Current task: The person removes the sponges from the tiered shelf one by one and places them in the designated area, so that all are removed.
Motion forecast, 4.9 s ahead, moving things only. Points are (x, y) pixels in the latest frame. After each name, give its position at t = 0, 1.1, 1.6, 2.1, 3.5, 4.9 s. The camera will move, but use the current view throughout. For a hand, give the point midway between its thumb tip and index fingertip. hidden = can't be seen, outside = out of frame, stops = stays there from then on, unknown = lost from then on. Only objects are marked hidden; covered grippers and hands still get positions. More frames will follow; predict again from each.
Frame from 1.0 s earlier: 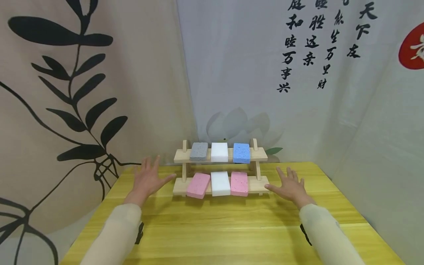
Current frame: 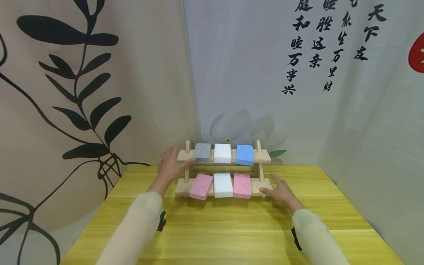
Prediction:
gray sponge: (202, 152) (202, 152) (202, 152) (202, 151) (194, 151) (160, 166)
left hand: (181, 150) (190, 153) (193, 154) (196, 155) (189, 154) (156, 170)

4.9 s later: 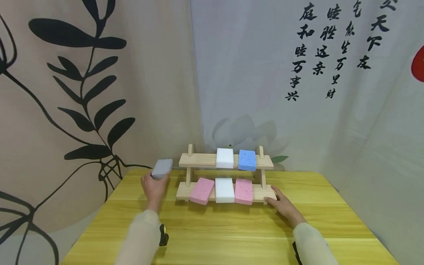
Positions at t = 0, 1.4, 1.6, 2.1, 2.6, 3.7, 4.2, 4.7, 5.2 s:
gray sponge: (162, 169) (167, 183) stops
left hand: (157, 173) (159, 186) (158, 186) (156, 180) (160, 166) (195, 149) (213, 152) (219, 158) (221, 160)

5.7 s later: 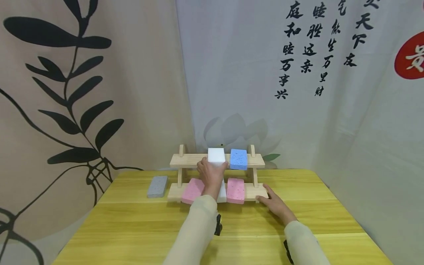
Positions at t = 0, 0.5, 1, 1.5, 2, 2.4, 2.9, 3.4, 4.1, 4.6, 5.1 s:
white sponge: (216, 157) (214, 156) (207, 150) (195, 139) (177, 129) (161, 125) (147, 130) (140, 142) (132, 167) (132, 179) (134, 183)
left hand: (213, 160) (211, 160) (203, 155) (191, 144) (174, 133) (157, 130) (144, 134) (135, 146) (128, 171) (128, 184) (129, 189)

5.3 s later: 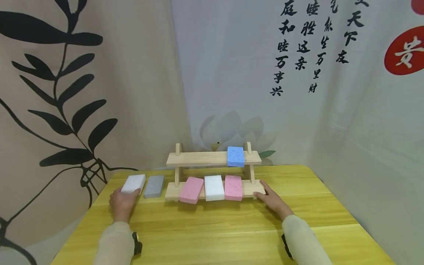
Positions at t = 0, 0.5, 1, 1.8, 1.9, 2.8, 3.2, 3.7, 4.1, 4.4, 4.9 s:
left hand: (126, 190) (126, 190) (123, 181) (139, 160) (144, 157) (200, 149) (219, 154) (228, 157) (232, 158) stops

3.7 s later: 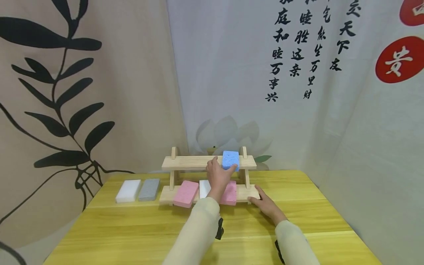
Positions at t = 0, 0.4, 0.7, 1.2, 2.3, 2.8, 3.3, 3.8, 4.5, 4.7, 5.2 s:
blue sponge: (231, 160) (230, 160) (231, 160) (231, 160) (217, 155) (210, 150) (196, 146) (181, 141) (147, 139) (135, 141) (111, 156)
left hand: (223, 161) (227, 162) (227, 163) (227, 164) (212, 158) (204, 154) (190, 150) (176, 145) (141, 143) (129, 145) (104, 159)

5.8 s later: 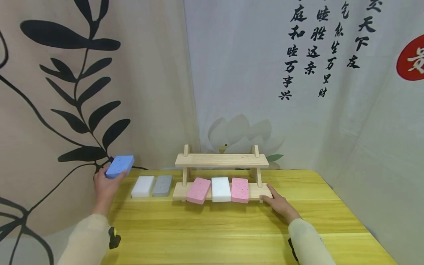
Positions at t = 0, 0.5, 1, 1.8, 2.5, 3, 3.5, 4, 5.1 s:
blue sponge: (120, 166) (117, 177) (122, 182) (123, 188) stops
left hand: (112, 169) (110, 179) (114, 185) (113, 188) (122, 175) (138, 176) (159, 184) (181, 190) (193, 196)

